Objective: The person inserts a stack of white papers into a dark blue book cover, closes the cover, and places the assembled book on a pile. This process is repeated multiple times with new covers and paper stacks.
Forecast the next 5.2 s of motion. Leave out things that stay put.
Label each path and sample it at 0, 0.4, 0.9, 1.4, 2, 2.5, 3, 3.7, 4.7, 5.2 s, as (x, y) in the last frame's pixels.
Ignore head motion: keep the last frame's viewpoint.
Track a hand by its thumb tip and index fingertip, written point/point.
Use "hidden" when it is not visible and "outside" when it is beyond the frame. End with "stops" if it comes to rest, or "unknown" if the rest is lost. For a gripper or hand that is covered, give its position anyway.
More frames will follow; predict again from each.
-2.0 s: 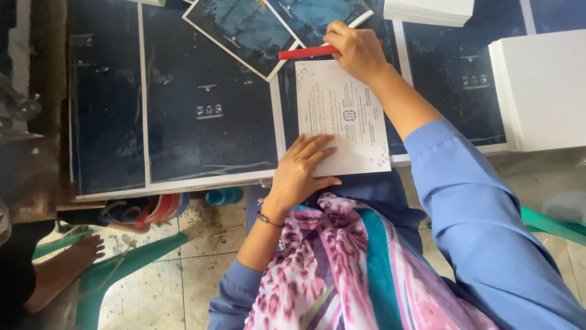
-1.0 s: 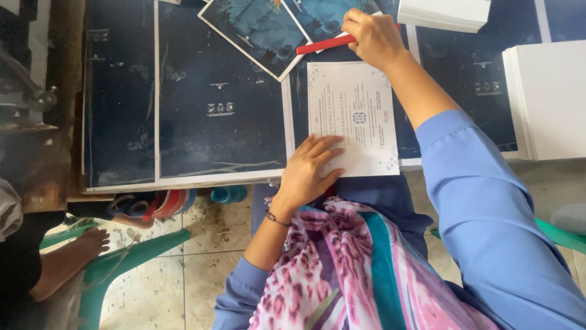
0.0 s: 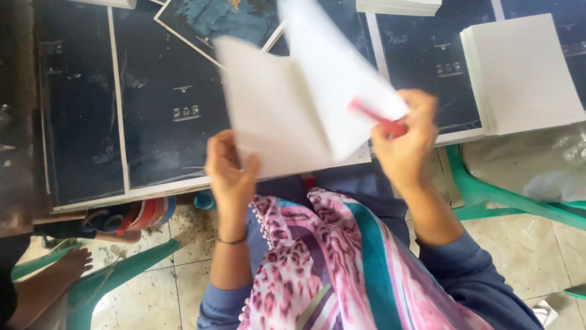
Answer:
red folding stick: (379, 119) (425, 111) outside (487, 98) (400, 86) (379, 88) (373, 95) (392, 93) (295, 103) (366, 64)
dark blue book cover: (307, 103) (294, 118) (297, 116) (285, 116) (279, 120) (282, 118) (280, 120) (319, 109) stops
dark blue book cover: (220, 23) (220, 23) (220, 23) (220, 23) (220, 23) (220, 23) (220, 23) (220, 23) (220, 23) (244, 34)
bundle of white pages: hidden hidden (520, 73) (406, 97) (340, 107) (332, 106) (332, 108) hidden hidden hidden
left hand: (258, 157)/(238, 133) (223, 168)/(204, 146) (215, 163)/(209, 148) (314, 148)/(310, 131) (301, 161)/(298, 145) (301, 161)/(302, 145) (301, 175)/(312, 169) (337, 147)/(334, 126) (323, 170)/(331, 163) (246, 64)/(244, 65)
right hand: (389, 123)/(401, 97) (419, 132)/(436, 120) (551, 80)/(582, 79) (440, 109)/(458, 94) (377, 114)/(385, 105) (367, 120)/(384, 116) (365, 123)/(386, 121) (380, 108)/(378, 116) (293, 98)/(265, 101) (378, 78)/(371, 59)

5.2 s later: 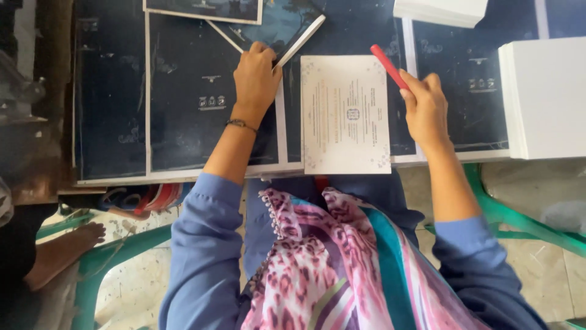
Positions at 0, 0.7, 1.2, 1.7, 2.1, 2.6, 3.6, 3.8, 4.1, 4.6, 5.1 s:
red folding stick: (396, 75) (282, 177) (438, 110) outside outside (483, 113) (408, 100) (401, 106) (400, 106) (399, 128) (326, 160)
dark blue book cover: (275, 32) (320, 120) (325, 106) (317, 122) (315, 121) (304, 122) (306, 119) (305, 120) (307, 121) (345, 113) (347, 113)
bundle of white pages: hidden hidden hidden (557, 100) (569, 90) (397, 113) (356, 114) (355, 118) (355, 117) hidden hidden
left hand: (275, 63)/(272, 64) (287, 176)/(286, 165) (246, 169)/(244, 151) (240, 172)/(242, 159) (252, 163)/(250, 149) (336, 165)/(329, 144) (314, 168)/(317, 154) (318, 202)/(326, 189) (254, 195)/(243, 167) (356, 159)/(349, 128) (358, 202)/(362, 192)
right hand: (406, 91)/(402, 71) (293, 178)/(287, 165) (420, 146)/(441, 127) (569, 106)/outside (582, 102)/outside (432, 130)/(449, 125) (391, 130)/(405, 125) (390, 134)/(402, 129) (389, 134)/(402, 130) (387, 161)/(399, 145) (347, 144)/(336, 130)

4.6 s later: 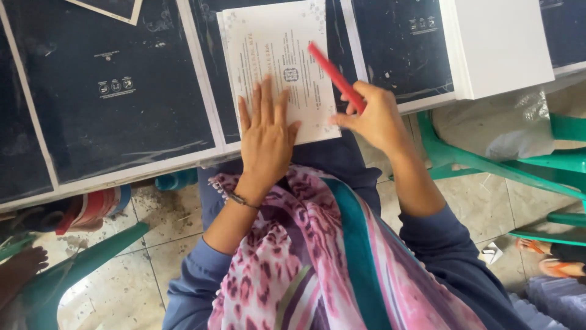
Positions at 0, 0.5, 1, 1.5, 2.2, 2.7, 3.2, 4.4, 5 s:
red folding stick: (341, 82) (266, 131) (243, 116) (236, 6) outside (239, 93) (360, 45) (579, 46) (389, 55)
dark blue book cover: (279, 73) (284, 72) (276, 78) (274, 82) (267, 83) (267, 83) (267, 83) hidden hidden
dark blue book cover: hidden hidden hidden outside outside (228, 50) (255, 61) (250, 74) (241, 83)
bundle of white pages: hidden hidden hidden hidden hidden hidden hidden (501, 25) (313, 68)
left hand: (300, 124)/(287, 90) (313, 169)/(315, 158) (306, 168)/(315, 150) (277, 153)/(261, 123) (275, 155)/(258, 125) (227, 131)/(219, 102) (191, 145)/(179, 125) (192, 135)/(192, 118) (266, 128)/(262, 110)
right hand: (334, 120)/(343, 101) (287, 108)/(271, 94) (266, 130)/(235, 111) (244, 10)/(245, 4) outside (259, 94)/(254, 86) (352, 88)/(365, 52) (545, 30)/(577, 29) (354, 78)/(367, 65)

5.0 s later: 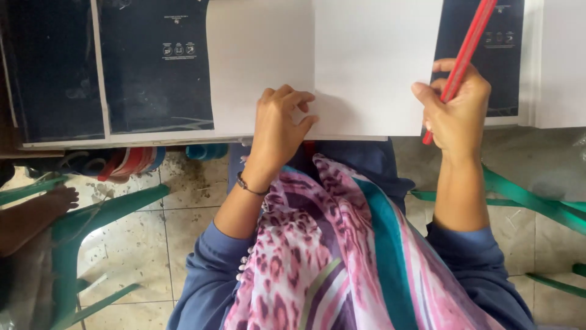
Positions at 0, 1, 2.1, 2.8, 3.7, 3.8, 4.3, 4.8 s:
red folding stick: (461, 66) (426, 50) (405, 66) (399, 76) (381, 12) (401, 5) (430, 38) (423, 50)
dark blue book cover: (298, 69) (299, 64) (290, 73) (330, 63) (338, 67) stops
bundle of white pages: (375, 66) (362, 59) (374, 70) hidden hidden hidden hidden hidden
left hand: (314, 118)/(314, 99) (310, 118)/(316, 98) (250, 136)/(238, 105) (364, 153)/(376, 116) (308, 111)/(316, 109) (248, 40)/(254, 33) outside (130, 9)/(130, 24)
right hand: (416, 84)/(433, 72) (397, 85)/(416, 76) (388, 103)/(408, 86) (402, 99)/(410, 80) (402, 34)/(369, 6) (415, 28)/(410, 5) (438, 64)/(436, 49) (407, 81)/(410, 71)

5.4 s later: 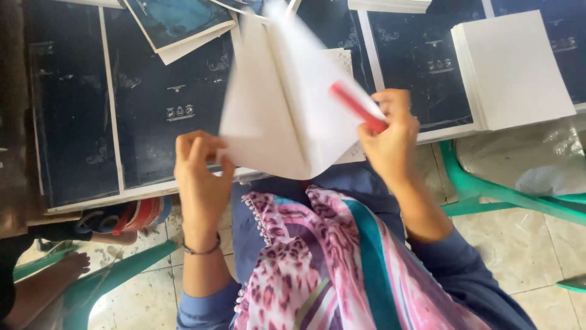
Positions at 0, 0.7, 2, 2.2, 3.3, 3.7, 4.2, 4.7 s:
red folding stick: (362, 110) (585, 54) outside (580, 47) (405, 92) (403, 90) (403, 96) (397, 93)
dark blue book cover: (293, 105) (290, 115) (288, 115) (287, 117) (276, 122) (273, 124) (270, 119) (270, 119)
dark blue book cover: hidden hidden hidden hidden (199, 99) (199, 99) (189, 98) (92, 131)
bundle of white pages: hidden (507, 74) (512, 72) (510, 72) (342, 108) (340, 104) (342, 91) (339, 93)
left hand: (223, 160)/(223, 150) (216, 172)/(215, 158) (219, 166)/(218, 156) (219, 166)/(218, 156) (297, 159)/(293, 143) (295, 156)/(292, 145) (240, 86)/(231, 74) (101, 147)/(24, 166)
right hand: (365, 126)/(374, 108) (533, 80)/(569, 83) (543, 78)/(574, 78) (544, 79)/(576, 78) (374, 118)/(384, 112) (374, 118)/(382, 111) (373, 114)/(383, 107) (369, 112)/(380, 104)

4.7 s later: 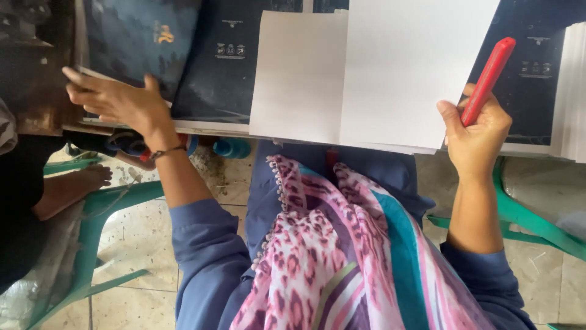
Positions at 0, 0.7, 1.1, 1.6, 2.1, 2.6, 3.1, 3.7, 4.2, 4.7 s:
red folding stick: (485, 86) (484, 84) (484, 92) (475, 96) (472, 87) (450, 86) (449, 88) (426, 102) (382, 88) (333, 82)
dark blue book cover: (325, 78) (325, 78) (336, 82) (336, 83) (338, 82) (340, 84) (339, 86) (377, 81) stops
dark blue book cover: (139, 48) (163, 31) stops
bundle of white pages: (412, 70) (406, 83) (405, 87) (401, 89) (399, 88) (393, 88) (390, 93) hidden hidden hidden
left hand: (144, 68)/(68, 69) (327, 113)/(327, 91) (340, 130)/(343, 111) (340, 138)/(342, 118) (341, 136)/(345, 116) (342, 136)/(350, 118) (302, 175)/(306, 144) (389, 125)/(385, 87) (382, 178)/(398, 159) (375, 171)/(401, 155)
right hand: (442, 101)/(459, 94) (442, 103)/(458, 94) (442, 109)/(453, 105) (437, 112)/(448, 103) (431, 114)/(451, 116) (422, 117)/(446, 120) (421, 119)/(447, 107) (407, 130)/(424, 118) (411, 99)/(409, 76) (346, 74)/(340, 74)

